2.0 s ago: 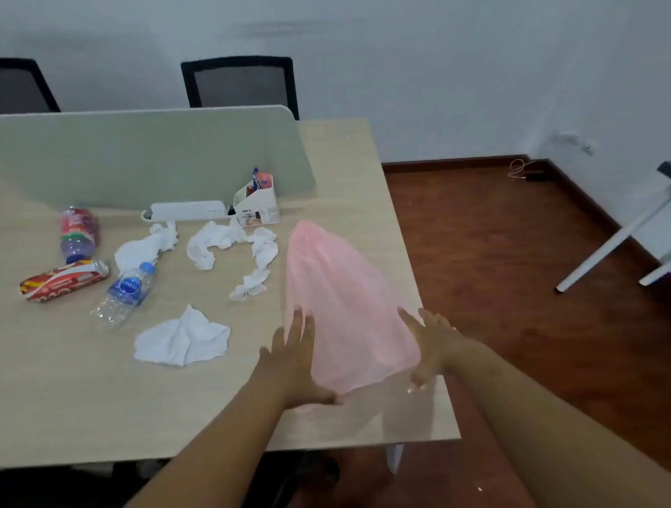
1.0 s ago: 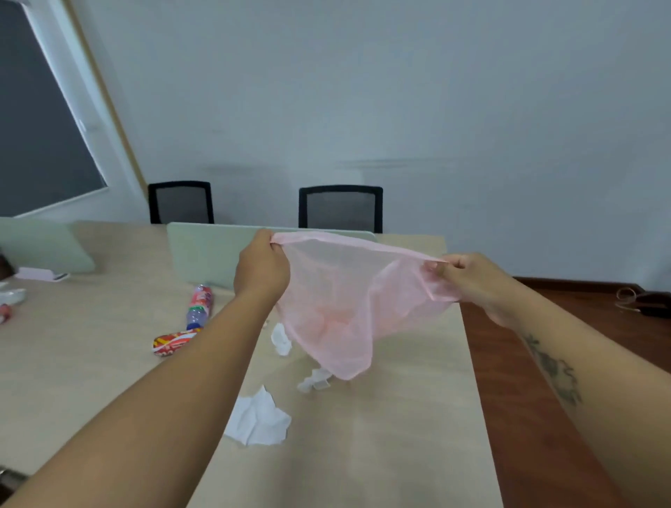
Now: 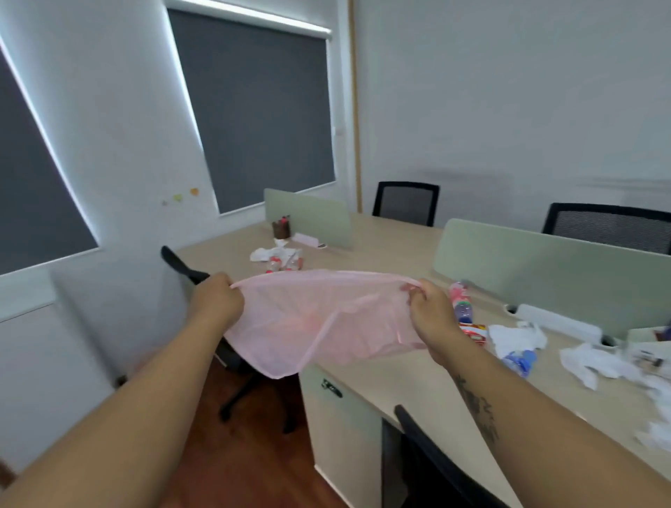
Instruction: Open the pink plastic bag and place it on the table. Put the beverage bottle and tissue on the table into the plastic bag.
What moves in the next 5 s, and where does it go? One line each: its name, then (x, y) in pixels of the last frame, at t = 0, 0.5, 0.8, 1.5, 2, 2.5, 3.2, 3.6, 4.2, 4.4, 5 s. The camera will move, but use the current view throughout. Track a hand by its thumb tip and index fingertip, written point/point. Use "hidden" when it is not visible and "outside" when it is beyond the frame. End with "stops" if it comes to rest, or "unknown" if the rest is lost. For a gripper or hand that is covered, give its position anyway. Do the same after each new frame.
pink plastic bag: (320, 317) (260, 318) (289, 232) (333, 244) (359, 261) (386, 277) (389, 276) (384, 284) (379, 288) (377, 287) (382, 292)
pink-label bottle: (460, 302) (460, 302) (460, 302) (460, 302) (457, 298) (453, 294) (435, 280) (386, 281) stops
red and yellow soda can: (473, 334) (473, 334) (473, 334) (473, 334) (473, 334) (473, 334) (473, 334) (473, 334) (419, 297) (392, 271) (392, 271)
blue-label water bottle: (519, 362) (519, 362) (519, 362) (519, 362) (519, 362) (519, 362) (519, 362) (519, 362) (519, 362) (519, 362) (460, 329)
left hand: (227, 290)/(232, 293) (228, 243)/(218, 258) (255, 176)/(252, 183) (311, 209)/(311, 209) (352, 220)/(350, 234) (385, 240)/(378, 255) (406, 242)/(396, 250) (407, 253)/(398, 262) (405, 259)/(394, 264) (404, 254)/(395, 264) (412, 263)/(402, 268)
right hand: (417, 291)/(399, 288) (311, 270)/(308, 281) (349, 200)/(343, 207) (387, 231)/(384, 231) (406, 261)/(402, 266) (453, 308)/(469, 308) (451, 307)/(454, 290) (422, 303)/(425, 290) (423, 316)/(435, 303) (411, 300)/(423, 287) (445, 336)/(458, 318)

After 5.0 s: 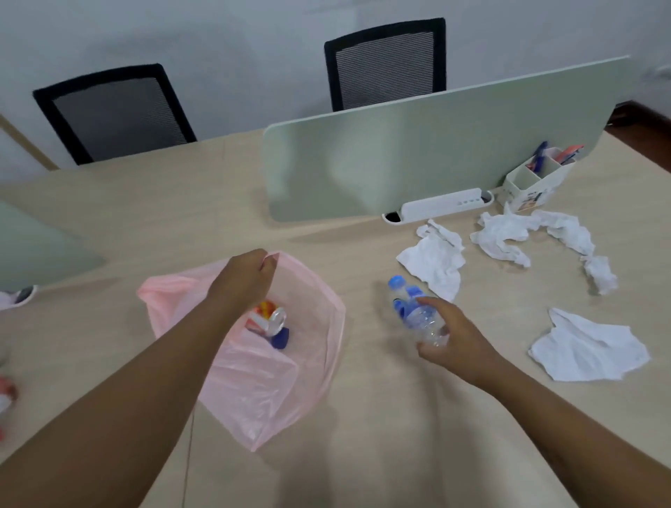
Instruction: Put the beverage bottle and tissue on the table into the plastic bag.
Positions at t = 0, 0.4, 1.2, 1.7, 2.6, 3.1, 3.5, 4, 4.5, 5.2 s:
pink plastic bag: (267, 351) (252, 350) (290, 334) (290, 326) (314, 277) (311, 280) (321, 281) (378, 258) (367, 270) (407, 252)
blue-label water bottle: (419, 312) (334, 312) (334, 312) (334, 312) (334, 312) (334, 312) (334, 312) hidden hidden hidden
flat white tissue: (587, 349) (587, 349) (500, 330) (329, 282) (318, 271) (318, 271) hidden hidden hidden hidden
crumpled white tissue: (434, 258) (434, 258) (434, 258) (434, 258) (434, 258) (382, 253) (317, 268) (317, 268) (317, 268) hidden
curled white tissue: (503, 236) (503, 236) (503, 236) (503, 236) (503, 236) (503, 236) (503, 236) (497, 229) (436, 222) hidden
left hand: (271, 253)/(263, 276) (260, 252)/(250, 274) (351, 237)/(344, 256) (344, 201)/(333, 223) (305, 174)/(296, 194) (295, 191)/(286, 207) (327, 178)/(319, 195) (419, 153)/(411, 167) (371, 164)/(361, 183) (473, 132)/(460, 151)
right hand: (421, 346)/(415, 303) (307, 355)/(305, 312) (491, 332)/(485, 333) (327, 284)/(319, 283) (392, 241)/(389, 238) (385, 262)/(379, 259) (364, 246)/(359, 241) (476, 251)/(488, 230) (438, 237)/(437, 224) (552, 260)/(573, 236)

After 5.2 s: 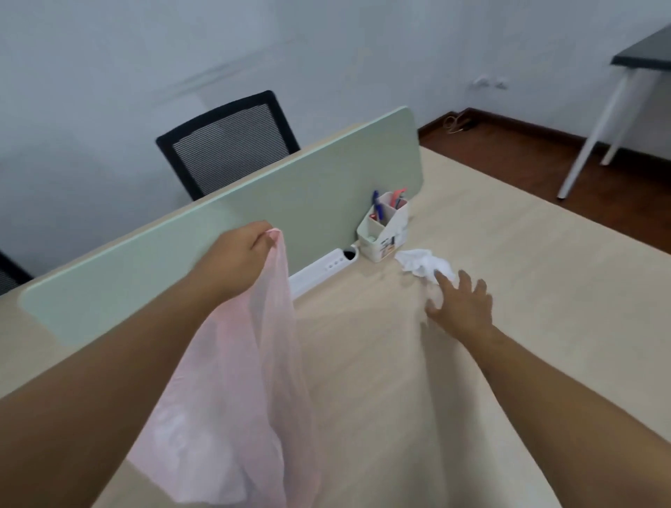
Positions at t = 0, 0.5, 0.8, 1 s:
pink plastic bag: (236, 393) (289, 348) (278, 367) (273, 386)
long twisted white tissue: (427, 266) (418, 249) (387, 281) (337, 332)
left hand: (272, 228)/(269, 251) (287, 243)/(278, 266) (260, 259)/(248, 268) (225, 285)/(220, 294)
right hand: (427, 307)/(437, 275) (425, 272)/(429, 263) (408, 284)/(410, 299) (361, 311)/(362, 330)

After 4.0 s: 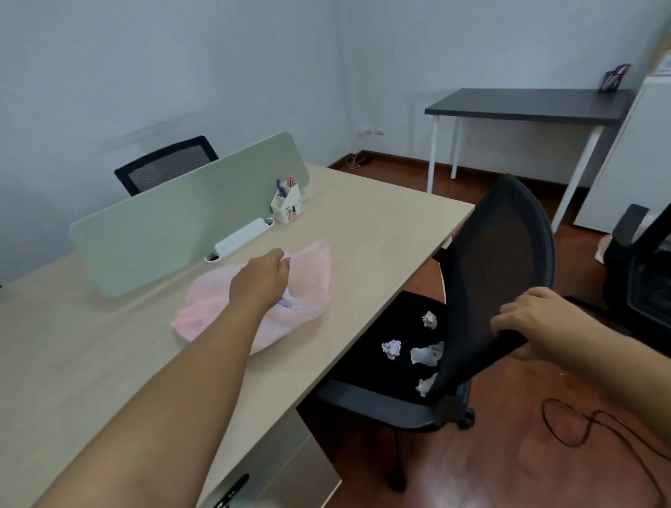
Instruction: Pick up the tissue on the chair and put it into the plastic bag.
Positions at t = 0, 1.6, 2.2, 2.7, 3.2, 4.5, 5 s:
pink plastic bag: (262, 299) (324, 285) (312, 287) (309, 285) (307, 283) (250, 289) (272, 304)
black mesh office chair: (461, 319) (498, 358) stops
bunch of crumpled tissue wads: (421, 353) (421, 353) (420, 309) (433, 269) (431, 265) (219, 281) hidden
left hand: (282, 258)/(277, 272) (334, 308)/(328, 319) (329, 317)/(325, 328) unknown
right hand: (514, 360)/(506, 347) (463, 365)/(474, 365) (418, 367)/(426, 357) (445, 323)/(450, 314) (446, 327)/(445, 319) (229, 311)/(227, 288) (483, 246)/(481, 228)

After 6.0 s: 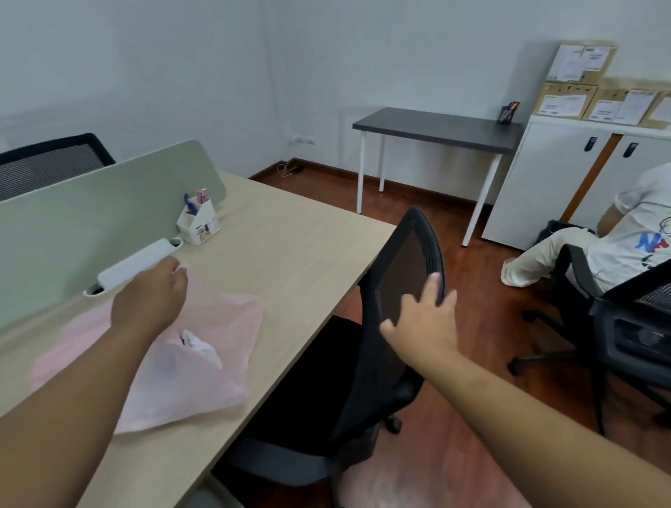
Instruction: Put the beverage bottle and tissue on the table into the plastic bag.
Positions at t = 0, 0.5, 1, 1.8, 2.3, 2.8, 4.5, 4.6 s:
pink plastic bag: (168, 361) (155, 360) (82, 358) outside outside outside outside outside
black mesh office chair: (367, 351) (338, 341) (317, 349) hidden hidden hidden hidden hidden
left hand: (177, 269)/(173, 276) (117, 270)/(120, 270) outside unknown
right hand: (384, 321)/(403, 309) (290, 336)/(297, 352) (184, 312)/(188, 280) outside outside outside outside outside

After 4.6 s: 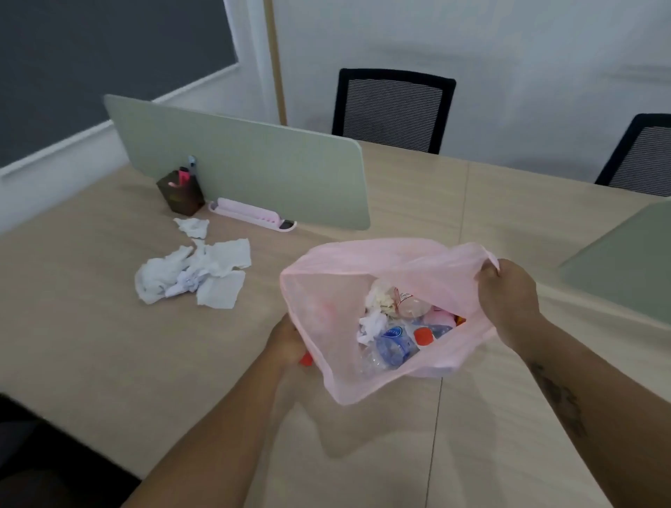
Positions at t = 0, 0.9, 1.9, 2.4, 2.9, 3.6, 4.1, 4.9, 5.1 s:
pink plastic bag: (383, 312) (404, 321) (339, 288) (351, 290) (379, 302) (351, 284) (334, 281) (355, 288) (361, 290)
clear cola bottle with red cap: (318, 325) (335, 284) (335, 284) (335, 284) (335, 284) (335, 284) (335, 284) hidden hidden
large bunch of white tissues: (195, 272) (195, 272) (212, 269) (232, 281) (355, 280) (314, 296) stops
small white tissue: (192, 226) (192, 226) (192, 226) (192, 226) (192, 226) (192, 226) (187, 224) (313, 267) (327, 269)
left hand: (324, 334)/(318, 329) (344, 309)/(333, 306) (210, 283)/(203, 267) (224, 284)/(209, 282) (365, 272)/(346, 262) (221, 256)/(206, 245) (201, 239)/(202, 221) (324, 272)/(325, 264) (308, 287)/(314, 275)
right hand: (493, 265)/(482, 277) (486, 289)/(468, 292) (352, 249)/(343, 257) (371, 245)/(362, 255) (424, 272)/(407, 268) (355, 245)/(346, 252) (355, 247)/(351, 258) (377, 243)/(363, 239) (413, 246)/(399, 240)

